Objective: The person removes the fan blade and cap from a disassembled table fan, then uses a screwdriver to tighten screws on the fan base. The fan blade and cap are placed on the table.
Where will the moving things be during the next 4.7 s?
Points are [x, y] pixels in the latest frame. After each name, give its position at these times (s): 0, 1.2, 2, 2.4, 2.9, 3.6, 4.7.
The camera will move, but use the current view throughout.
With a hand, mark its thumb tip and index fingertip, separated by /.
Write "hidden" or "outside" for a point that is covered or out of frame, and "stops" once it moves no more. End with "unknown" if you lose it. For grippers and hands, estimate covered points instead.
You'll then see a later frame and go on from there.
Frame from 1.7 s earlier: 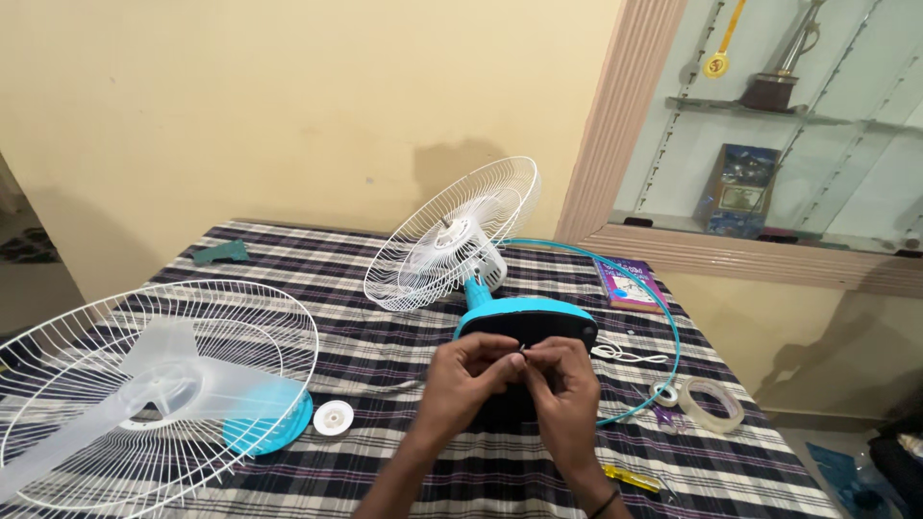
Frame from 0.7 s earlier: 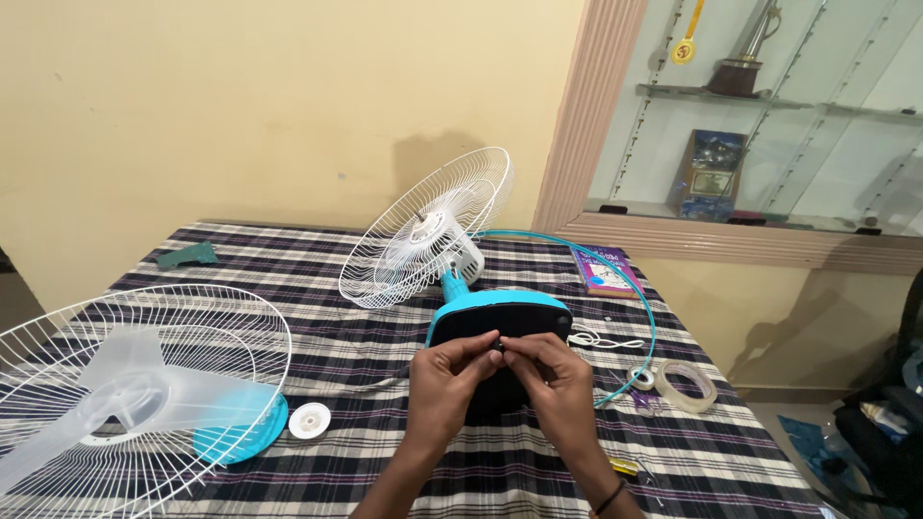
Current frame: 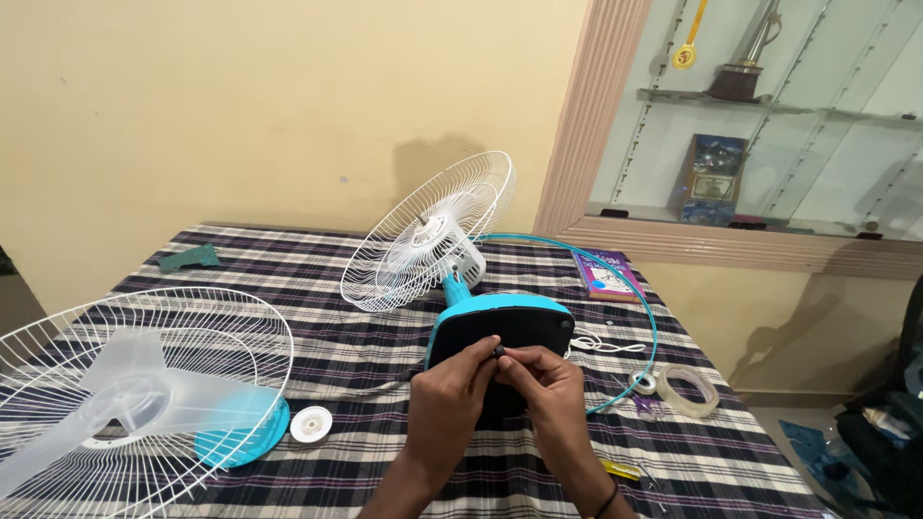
small black rubber foot: [498, 350] [501, 350] [548, 331] [558, 366] [618, 417] [627, 443] [621, 444]
small silver screw: hidden hidden [490, 347] [509, 361] [589, 411] [612, 416] hidden
left hand: [495, 359]/[493, 338] [497, 361]/[494, 354] [488, 353]/[484, 335] [506, 365]/[510, 354] [587, 414]/[588, 404] [613, 419]/[612, 401] [617, 442]/[625, 407]
right hand: [505, 361]/[500, 352] [511, 359]/[508, 349] [558, 338]/[555, 327] [571, 367]/[558, 356] [630, 418]/[618, 409] [628, 442]/[625, 435] [649, 424]/[646, 418]

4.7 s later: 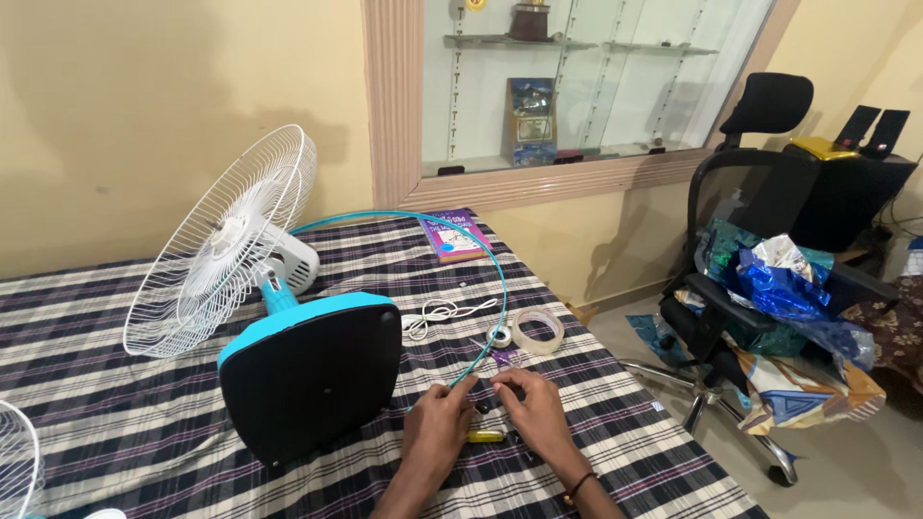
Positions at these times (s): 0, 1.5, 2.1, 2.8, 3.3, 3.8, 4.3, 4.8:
blue and white table fan with black base: [280, 300] [280, 300] [280, 300] [272, 303] [271, 294] [264, 289] stops
yellow screwdriver: [480, 435] [461, 434] [447, 414] [442, 387] [427, 364] [387, 370] stops
left hand: [472, 413]/[474, 376] [327, 419]/[327, 409] [329, 427]/[327, 416] [383, 338]/[362, 291] [370, 331]/[345, 293] [346, 337]/[327, 297] [340, 338]/[332, 289] [338, 337]/[334, 291]
right hand: [496, 386]/[495, 380] [449, 433]/[451, 407] [440, 419]/[442, 416] [437, 405]/[436, 379] [419, 381]/[417, 350] [383, 388]/[387, 355] [389, 387]/[382, 357] [387, 382]/[378, 350]

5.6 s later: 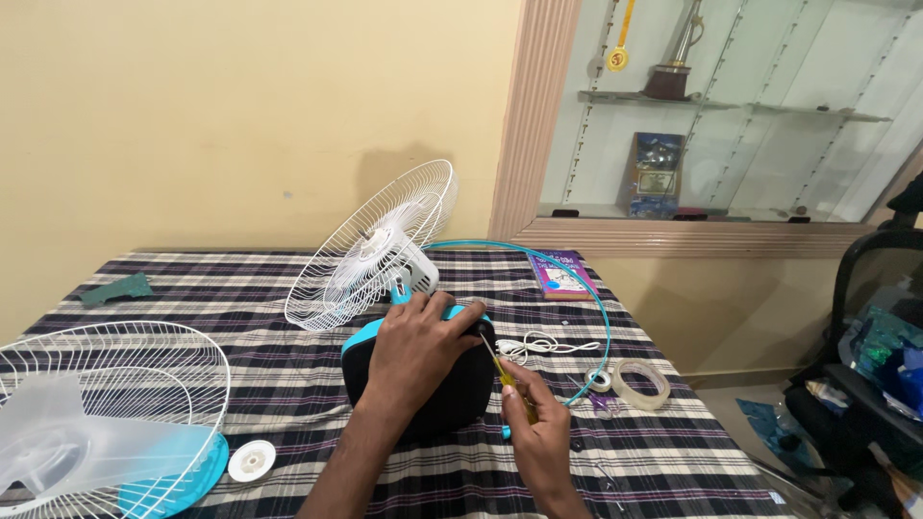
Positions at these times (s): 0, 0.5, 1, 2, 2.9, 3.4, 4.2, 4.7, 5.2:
yellow screwdriver: [506, 376] [499, 361] [508, 356] [507, 381] [507, 376] [509, 370] [508, 371] [536, 349] [520, 366]
right hand: [504, 390]/[499, 361] [503, 395]/[500, 359] [519, 379]/[507, 351] [510, 396]/[511, 385] [512, 390]/[509, 375] [515, 384]/[512, 373] [512, 389]/[517, 378] [541, 356]/[537, 335] [526, 374]/[517, 354]

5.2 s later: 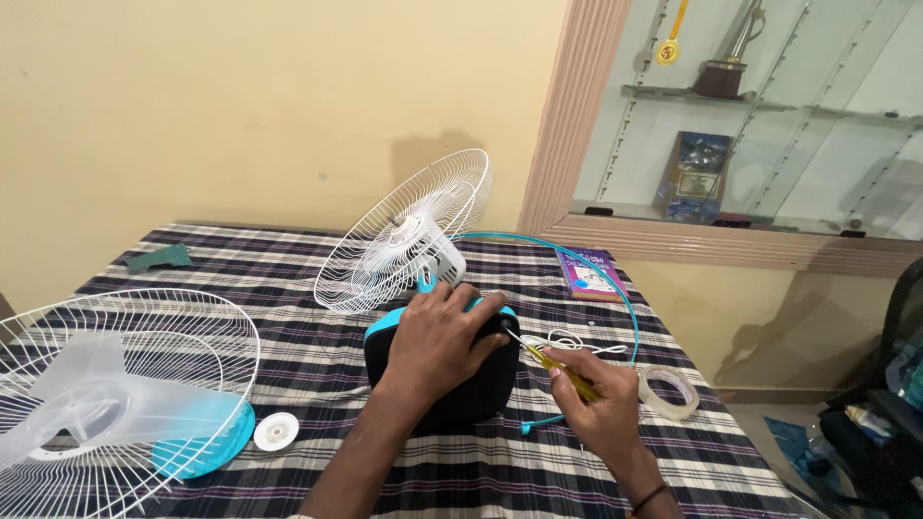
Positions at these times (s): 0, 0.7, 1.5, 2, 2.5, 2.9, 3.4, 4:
yellow screwdriver: [549, 362] [547, 361] [539, 363] [551, 359] [542, 359] [539, 360] [529, 372] [539, 359]
right hand: [555, 370]/[547, 349] [553, 366]/[545, 347] [537, 386]/[521, 363] [562, 363]/[547, 358] [550, 360]/[535, 353] [541, 366]/[538, 353] [535, 390]/[513, 358] [550, 363]/[535, 354]

